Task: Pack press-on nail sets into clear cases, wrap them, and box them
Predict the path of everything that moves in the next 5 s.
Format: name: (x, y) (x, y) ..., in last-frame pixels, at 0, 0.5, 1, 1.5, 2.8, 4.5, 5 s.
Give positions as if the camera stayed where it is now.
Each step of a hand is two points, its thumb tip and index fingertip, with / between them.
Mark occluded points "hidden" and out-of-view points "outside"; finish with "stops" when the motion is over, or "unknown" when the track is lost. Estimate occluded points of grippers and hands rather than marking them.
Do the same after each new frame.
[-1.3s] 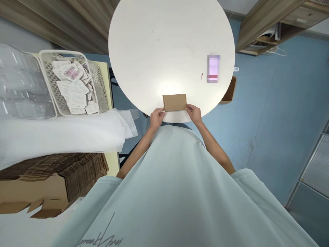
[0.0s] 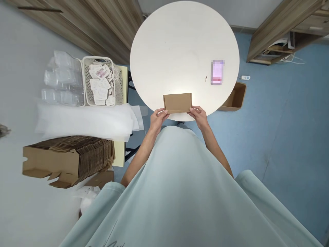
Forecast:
small brown cardboard box: (178, 103) (191, 128) (221, 138) (274, 129) (249, 84) (232, 85) (232, 85)
left hand: (168, 110)/(164, 110) (181, 130)/(175, 128) (208, 139)/(200, 134) (254, 126)/(244, 124) (249, 90)/(243, 89) (242, 88)/(239, 91) (278, 84)/(268, 89)
right hand: (190, 108)/(192, 108) (202, 140)/(206, 135) (229, 150)/(228, 146) (282, 141)/(272, 140) (243, 93)/(245, 93) (239, 90)/(238, 90) (278, 85)/(270, 89)

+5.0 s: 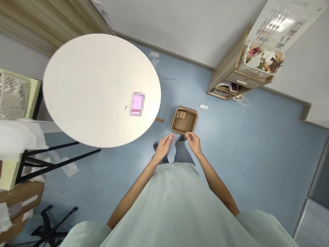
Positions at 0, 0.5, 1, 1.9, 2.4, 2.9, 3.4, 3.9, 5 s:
left hand: (174, 135)/(175, 135) (90, 184)/(110, 168) (0, 211)/(32, 195) outside outside/(0, 112) outside outside outside outside
right hand: (186, 133)/(184, 134) (124, 166)/(132, 158) (32, 196)/(56, 187) outside outside outside outside outside outside

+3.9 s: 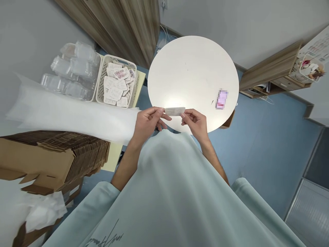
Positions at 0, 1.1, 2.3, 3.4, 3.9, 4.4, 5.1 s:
white card of press-on nails: (175, 111) (169, 118) (173, 114) (174, 118) (174, 120) (175, 120) (172, 116)
left hand: (165, 106)/(166, 113) (163, 122)/(175, 117) (165, 117)/(168, 110) (168, 121)/(166, 115) (167, 123)/(164, 119) (168, 121)/(167, 118) (167, 120)/(165, 109)
right hand: (180, 113)/(179, 114) (175, 117)/(174, 108) (181, 110)/(182, 112) (179, 115)/(181, 115) (181, 116)/(182, 116) (184, 117)/(182, 121) (177, 125)/(177, 123)

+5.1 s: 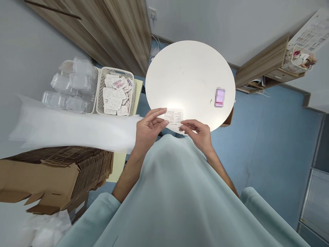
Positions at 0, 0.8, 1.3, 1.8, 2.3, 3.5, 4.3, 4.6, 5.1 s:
white card of press-on nails: (174, 117) (173, 118) (177, 113) (177, 117) (181, 122) (163, 114) stops
clear hinged plastic case: hidden hidden hidden hidden hidden hidden (68, 103) (68, 103) (77, 103)
left hand: (170, 122)/(167, 111) (167, 112)/(179, 111) (172, 111)/(174, 106) (170, 115)/(169, 110) (181, 121)/(177, 117) (155, 119)/(155, 116) (84, 107)/(80, 101) (87, 109)/(80, 102) (93, 106)/(72, 97)
right hand: (180, 126)/(180, 124) (177, 124)/(179, 121) (178, 121)/(178, 123) (182, 120)/(184, 124) (184, 117)/(185, 120) (172, 117)/(172, 116) (110, 108)/(109, 107) (102, 106)/(102, 105) (102, 107)/(104, 105)

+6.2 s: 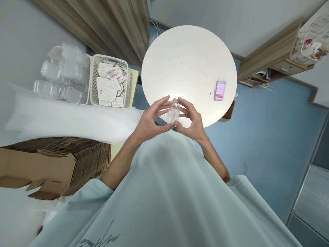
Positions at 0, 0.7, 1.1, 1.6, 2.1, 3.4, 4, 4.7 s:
white card of press-on nails: hidden hidden hidden hidden hidden (160, 106) (169, 106) (179, 107)
clear hinged plastic case: (174, 112) (180, 114) (175, 116) (173, 117) (168, 110) (126, 114) (138, 109) (162, 104)
left hand: (177, 125)/(172, 96) (182, 127)/(175, 92) (178, 130)/(170, 95) (175, 129)/(172, 98) (155, 98)/(158, 103) (113, 111)/(120, 114) (129, 105)/(133, 106) (156, 94)/(159, 97)
right hand: (170, 124)/(174, 97) (177, 124)/(177, 98) (172, 126)/(172, 100) (172, 126)/(171, 102) (181, 118)/(177, 105) (161, 107)/(158, 103) (168, 106)/(172, 104) (180, 109)/(184, 103)

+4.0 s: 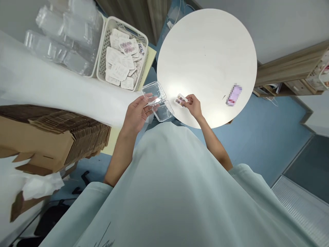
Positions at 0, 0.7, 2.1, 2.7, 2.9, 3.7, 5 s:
white card of press-on nails: (181, 100) (205, 110) (184, 118) (189, 121) (189, 120) (189, 111) (178, 101)
clear hinged plastic case: (158, 102) (185, 101) (185, 107) (191, 112) (192, 110) (190, 111) (179, 100)
left hand: (149, 94)/(151, 95) (182, 89)/(182, 93) (181, 95)/(181, 97) (186, 110)/(187, 111) (186, 115)/(186, 116) (185, 102)/(186, 106) (174, 105)/(172, 92)
right hand: (182, 101)/(186, 100) (208, 114)/(209, 106) (192, 109)/(191, 105) (201, 95)/(195, 96) (200, 96)/(197, 93) (196, 123)/(192, 117) (181, 107)/(182, 111)

